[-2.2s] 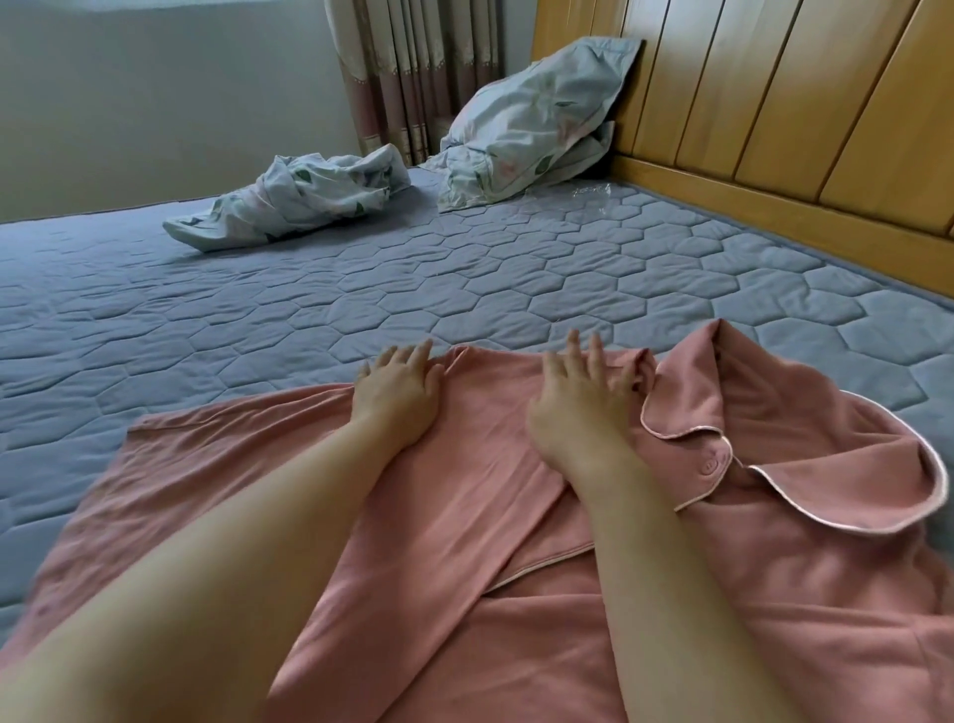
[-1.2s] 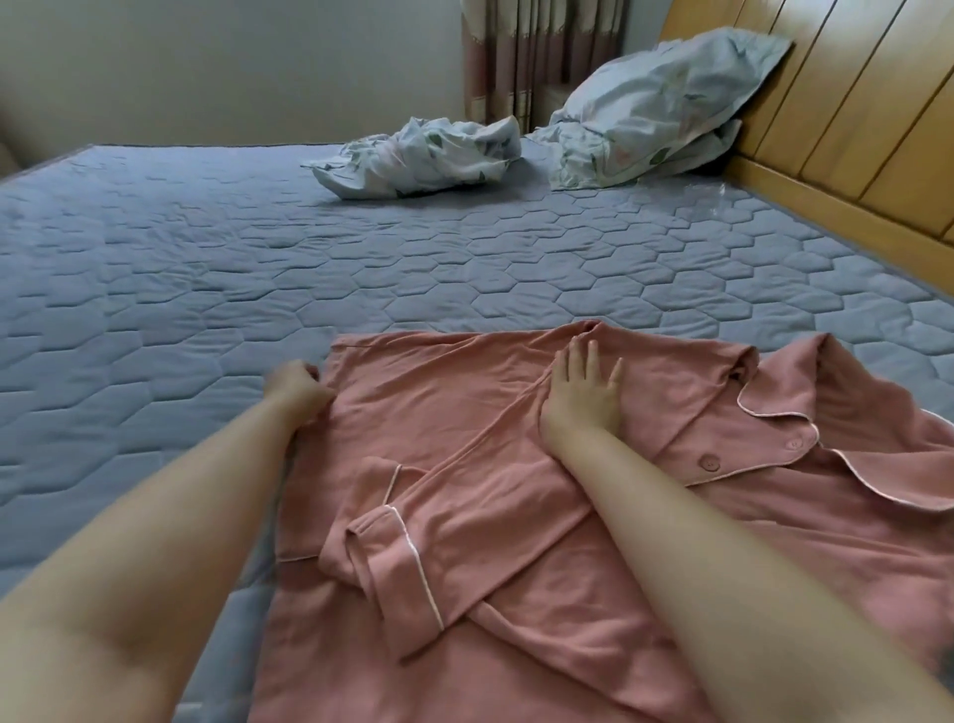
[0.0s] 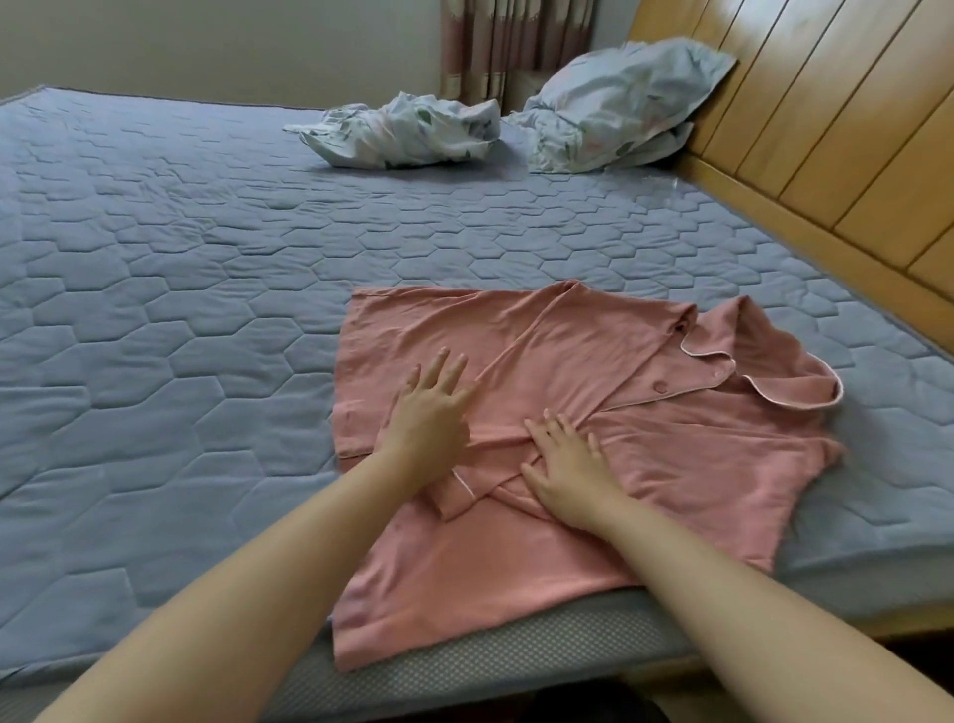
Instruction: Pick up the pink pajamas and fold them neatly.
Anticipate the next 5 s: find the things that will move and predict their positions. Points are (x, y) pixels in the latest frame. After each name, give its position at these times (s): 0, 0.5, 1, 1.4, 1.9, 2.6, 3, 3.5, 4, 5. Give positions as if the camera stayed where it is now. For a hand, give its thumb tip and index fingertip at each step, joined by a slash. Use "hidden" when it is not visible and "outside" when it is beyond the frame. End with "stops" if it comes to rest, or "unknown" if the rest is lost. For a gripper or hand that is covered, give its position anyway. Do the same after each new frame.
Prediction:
pink pajama top: (555, 440) (538, 432) (534, 426) (529, 426) (531, 426) (531, 425) (531, 428) (528, 439) (531, 445) (523, 451)
left hand: (460, 415)/(480, 373) (608, 442)/(593, 395) (608, 442)/(596, 393) (608, 443)/(595, 396) (608, 442)/(595, 394) (610, 443)/(595, 395) (607, 443)/(595, 396) (548, 402)/(556, 381) (617, 402)/(598, 406) (557, 390)/(559, 352)
right hand: (526, 455)/(532, 409) (762, 391)/(773, 384) (813, 391)/(822, 400) (846, 403)/(837, 386) (813, 384)/(818, 388) (858, 392)/(866, 388) (811, 372)/(819, 381) (617, 428)/(617, 387) (710, 430)/(714, 425) (645, 470)/(636, 450)

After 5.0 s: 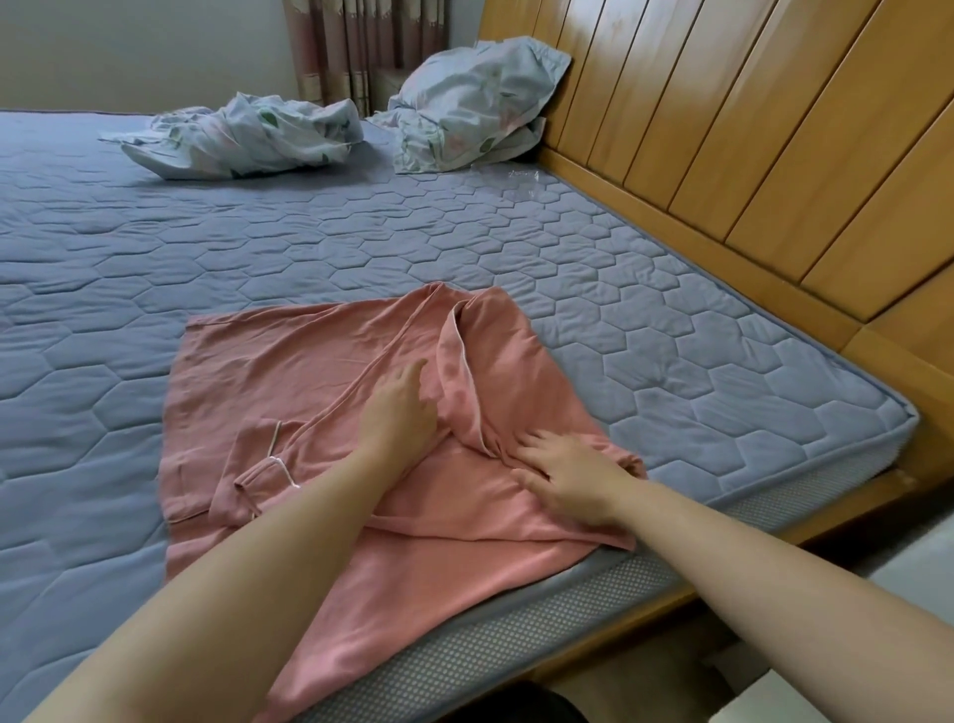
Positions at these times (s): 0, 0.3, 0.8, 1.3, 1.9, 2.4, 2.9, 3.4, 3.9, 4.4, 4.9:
pink pajama top: (395, 470) (389, 459) (394, 457) (394, 458) (364, 465) (280, 499) (299, 490) (311, 493) (332, 477) (312, 461) (317, 468)
left hand: (423, 400)/(422, 360) (455, 407)/(456, 365) (461, 423)/(472, 392) (475, 443)/(483, 399) (300, 420)/(322, 405) (181, 457)/(202, 480) (190, 464)/(159, 429) (185, 453)/(191, 421) (160, 410)/(168, 392) (182, 417)/(179, 388) (186, 421)/(185, 394)
right hand: (514, 466)/(509, 446) (513, 340)/(512, 364) (472, 344)/(470, 321) (550, 381)/(560, 404) (455, 340)/(442, 332) (194, 514)/(246, 498) (282, 480)/(280, 442) (247, 392)/(266, 394) (221, 326)/(228, 319) (209, 298)/(215, 295) (241, 395)/(245, 355)

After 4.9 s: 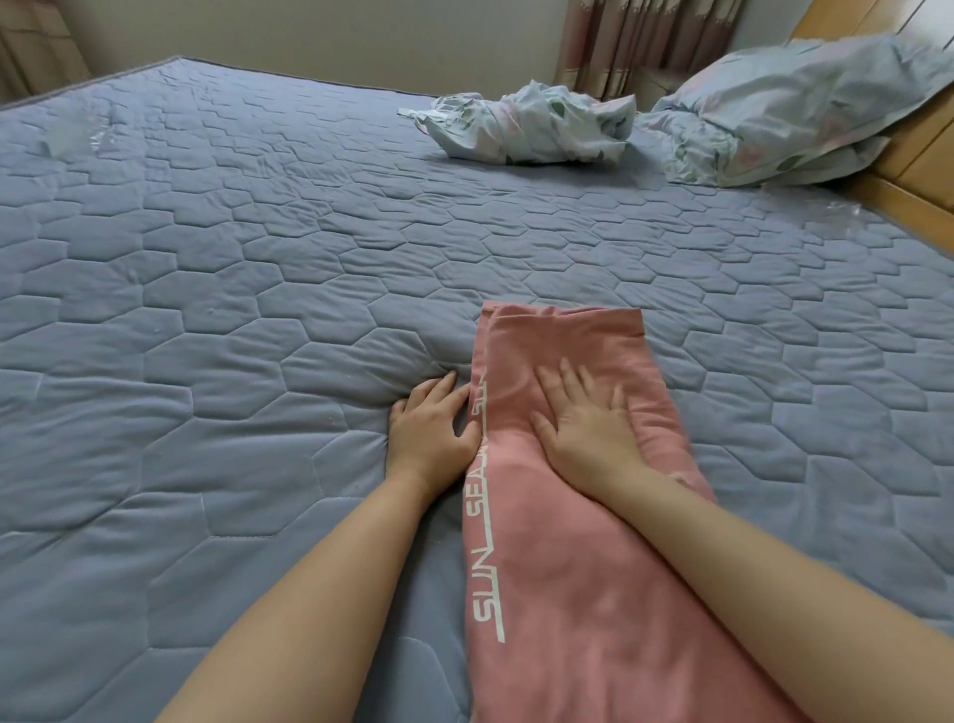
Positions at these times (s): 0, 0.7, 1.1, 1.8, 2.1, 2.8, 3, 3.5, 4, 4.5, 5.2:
pink pajama top: (596, 514) (604, 549) (619, 566) (655, 547) (615, 485) (607, 491) (596, 489) (607, 486) (601, 489) (614, 501) (609, 487)
left hand: (477, 414)/(473, 381) (488, 568)/(555, 525) (514, 720)/(576, 678) (550, 603)/(543, 608) (511, 456)/(504, 486) (585, 524)/(573, 473) (572, 524)/(554, 473) (644, 614)/(621, 512) (525, 607)/(588, 515) (527, 596)/(563, 556) (556, 391)/(552, 327)
right hand: (536, 404)/(543, 359) (613, 546)/(590, 490) (803, 647)/(724, 593) (798, 636)/(828, 672) (726, 457)/(714, 481) (733, 499)/(731, 487) (645, 522)/(623, 483) (676, 517)/(671, 474) (676, 613)/(644, 510) (734, 589)/(697, 582) (713, 435)/(714, 417)

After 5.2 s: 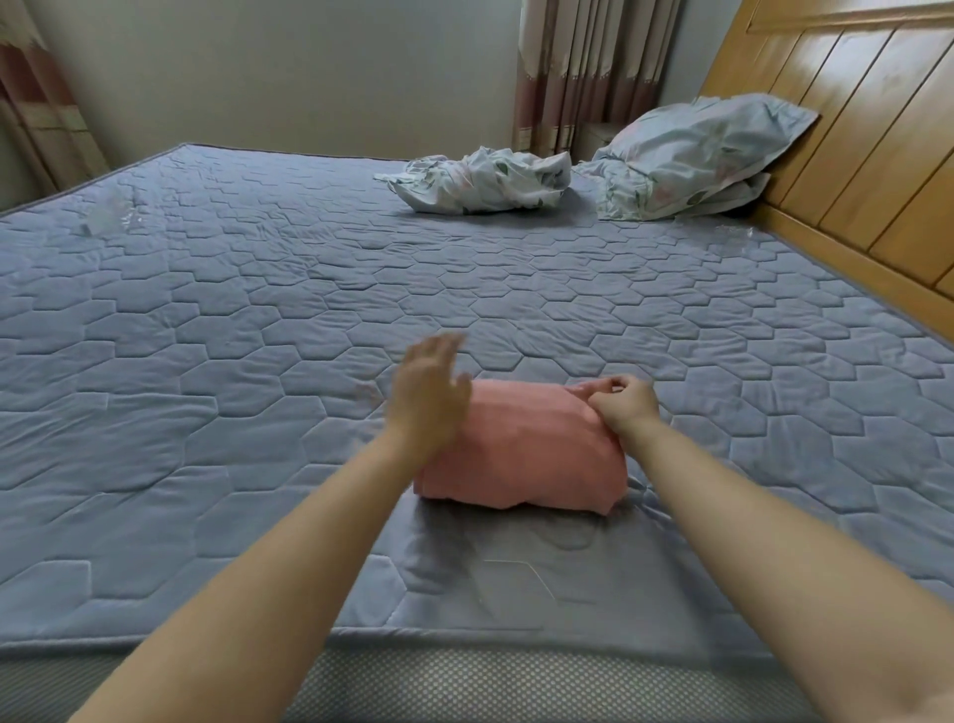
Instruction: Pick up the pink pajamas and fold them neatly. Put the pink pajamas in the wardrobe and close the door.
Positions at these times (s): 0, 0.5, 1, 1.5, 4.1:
pink pajama top: (522, 444) (516, 454) (601, 362) hidden hidden
left hand: (460, 368)/(458, 328) (496, 442)/(496, 412) (564, 361)/(524, 284) unknown
right hand: (588, 399)/(590, 388) (550, 426)/(564, 452) (638, 309)/(626, 294) unknown

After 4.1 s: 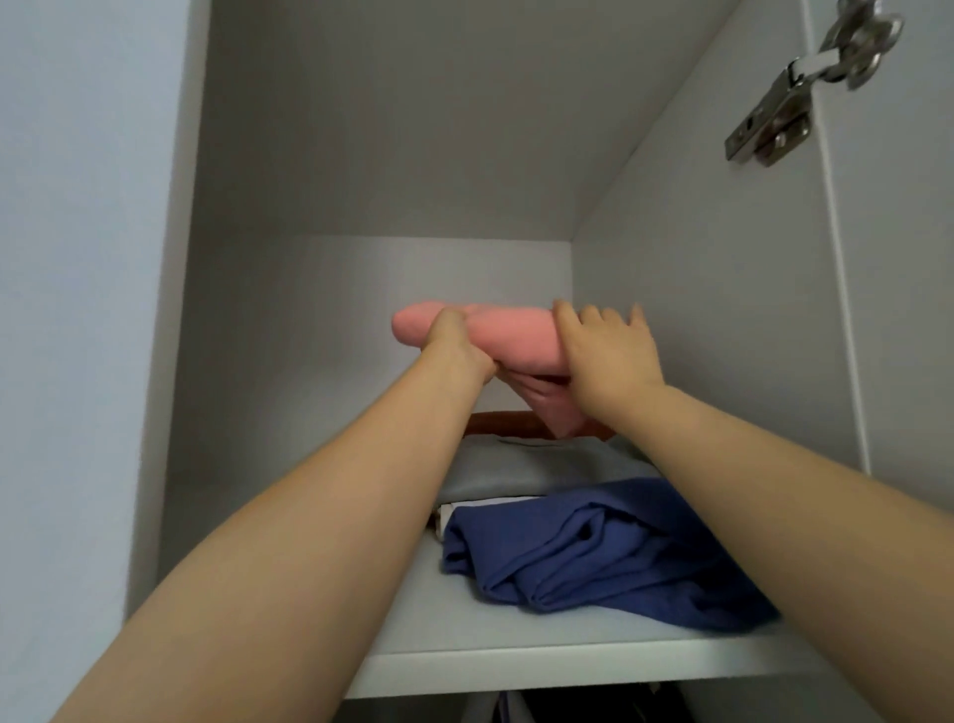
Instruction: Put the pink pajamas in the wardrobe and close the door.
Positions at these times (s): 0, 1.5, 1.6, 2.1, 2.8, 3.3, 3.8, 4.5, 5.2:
pink pajama top: (507, 346) (531, 431) (540, 435) (539, 449) (454, 482) (454, 482) (454, 482) (454, 482) hidden
white wardrobe door: (902, 343) (902, 343) (902, 343) (902, 343) (902, 343) (902, 343) outside outside outside
left hand: (478, 352)/(484, 329) (501, 381)/(501, 368) (518, 408)/(512, 403) (508, 420)/(503, 413) (588, 543)/(586, 471) unknown
right hand: (568, 365)/(563, 301) (578, 453)/(574, 412) (597, 455)/(583, 422) (551, 409)/(553, 411) (731, 487)/(739, 463) unknown

